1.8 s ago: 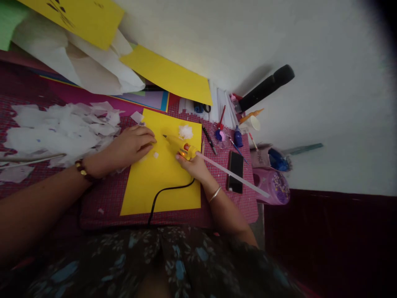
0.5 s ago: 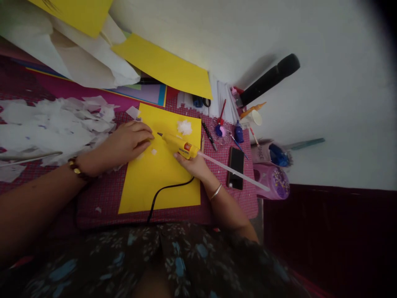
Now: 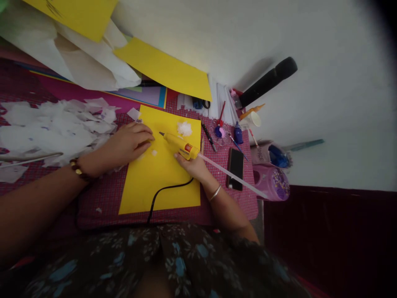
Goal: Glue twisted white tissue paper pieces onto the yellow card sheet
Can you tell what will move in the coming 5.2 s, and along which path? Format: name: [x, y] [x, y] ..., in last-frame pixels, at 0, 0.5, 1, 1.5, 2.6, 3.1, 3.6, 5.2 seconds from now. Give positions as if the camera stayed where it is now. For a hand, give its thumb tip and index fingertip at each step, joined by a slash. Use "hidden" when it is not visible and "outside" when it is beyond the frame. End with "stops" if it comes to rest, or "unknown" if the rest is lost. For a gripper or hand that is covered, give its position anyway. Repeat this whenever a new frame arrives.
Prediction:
yellow hot glue gun: [181, 145] [182, 145] [182, 145] [181, 145] [179, 144] [177, 142] [181, 136] hidden
left hand: [151, 142]/[153, 143] [150, 142]/[153, 142] [150, 142]/[153, 142] [151, 142]/[153, 142] [151, 142]/[153, 142] [154, 139]/[157, 134] [207, 160]/[205, 160] [180, 188]/[173, 191]
right hand: [172, 154]/[180, 156] [173, 153]/[178, 151] [173, 154]/[178, 152] [173, 154]/[179, 152] [172, 154]/[177, 152] [170, 151]/[171, 149] [180, 145]/[178, 143] unknown

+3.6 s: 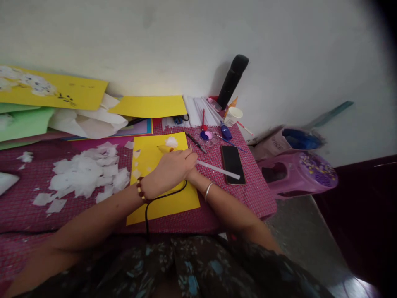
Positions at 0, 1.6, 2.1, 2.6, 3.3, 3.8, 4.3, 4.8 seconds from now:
yellow hot glue gun: [167, 150] hidden [173, 159] [173, 159] [173, 159] [174, 157] [173, 158] [167, 150]
left hand: [190, 162]/[192, 163] [176, 195]/[172, 199] unknown

